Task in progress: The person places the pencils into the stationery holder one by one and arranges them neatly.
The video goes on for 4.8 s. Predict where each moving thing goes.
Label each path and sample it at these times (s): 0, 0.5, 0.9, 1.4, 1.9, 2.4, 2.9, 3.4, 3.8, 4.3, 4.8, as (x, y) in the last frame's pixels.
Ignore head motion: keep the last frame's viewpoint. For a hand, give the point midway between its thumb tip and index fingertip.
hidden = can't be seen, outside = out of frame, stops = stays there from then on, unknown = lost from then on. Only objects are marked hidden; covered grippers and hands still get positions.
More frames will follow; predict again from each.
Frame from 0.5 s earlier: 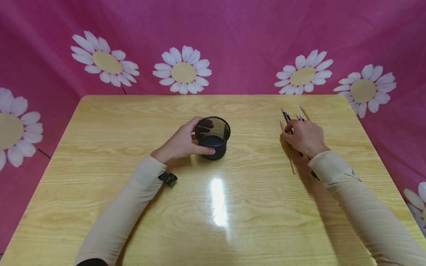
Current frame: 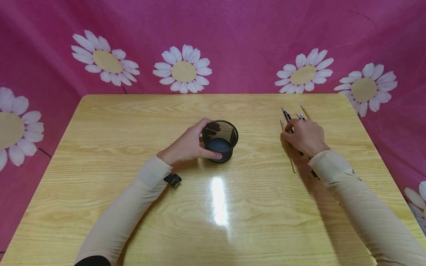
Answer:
yellow pencil with eraser: (288, 146) (288, 146) (288, 146) (288, 146) (284, 135) (273, 127) (263, 119) (253, 114) (246, 108) (237, 108) (227, 120)
right hand: (284, 133) (284, 133) (284, 133) (284, 132) (281, 120) (270, 112) (261, 105) (253, 103) (248, 98) (240, 98) (230, 112)

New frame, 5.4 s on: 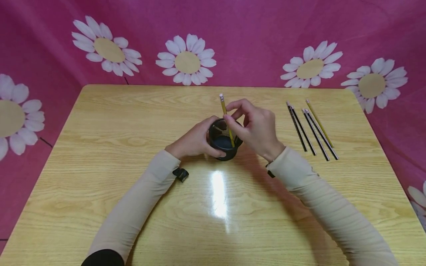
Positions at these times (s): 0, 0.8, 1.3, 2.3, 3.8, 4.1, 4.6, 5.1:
yellow pencil with eraser: (228, 122) (222, 126) (216, 126) stops
right hand: (229, 113) (222, 121) (216, 121) (234, 111) (284, 117) (288, 117) (294, 118) (295, 120)

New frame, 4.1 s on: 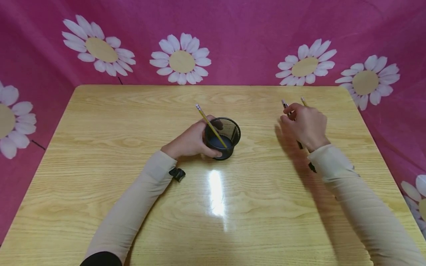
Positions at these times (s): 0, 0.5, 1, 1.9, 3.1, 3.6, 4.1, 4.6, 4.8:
black pencil with white markings: (292, 124) (292, 124) (292, 124) (293, 124) (287, 114) (284, 112) (279, 111) (273, 111) (270, 110)
right hand: (283, 115) (289, 116) (291, 118) (292, 121) (288, 111) (284, 109) (279, 109) (274, 109) (270, 109)

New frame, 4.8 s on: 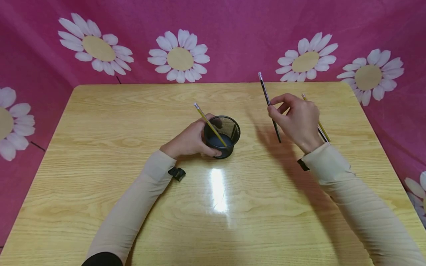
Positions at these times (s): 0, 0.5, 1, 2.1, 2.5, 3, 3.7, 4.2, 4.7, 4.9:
black pencil with white markings: (270, 107) (263, 103) (257, 101) (238, 93) (235, 92) (228, 89) (223, 94) (222, 99) (220, 103) (219, 106)
right hand: (270, 106) (265, 102) (259, 101) (242, 97) (239, 95) (233, 94) (228, 98) (227, 101) (225, 106) (224, 108)

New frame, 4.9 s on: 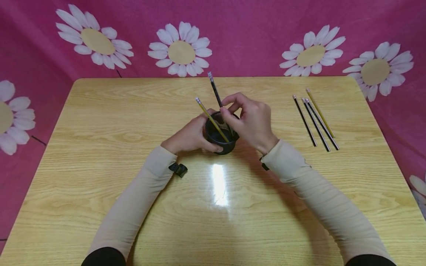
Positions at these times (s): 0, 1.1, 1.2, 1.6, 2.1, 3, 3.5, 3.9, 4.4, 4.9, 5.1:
black pencil with white markings: (221, 105) (214, 113) (214, 113) (213, 114) (214, 116) stops
right hand: (226, 107) (220, 115) (219, 116) (219, 118) (219, 119) (222, 113) (233, 107) (245, 106) (261, 109) (278, 108) (282, 109)

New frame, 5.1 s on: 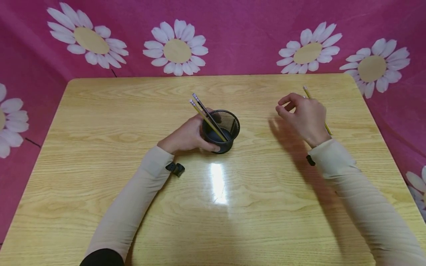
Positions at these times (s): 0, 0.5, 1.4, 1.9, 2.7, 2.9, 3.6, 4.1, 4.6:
plain black pencil: (302, 118) (302, 118) (302, 118) (300, 119) (299, 117) (295, 116) (283, 113) (275, 111) (267, 109)
right hand: (279, 107) (293, 112) (299, 115) (298, 116) (297, 115) (293, 114) (284, 110) (275, 109) (269, 108)

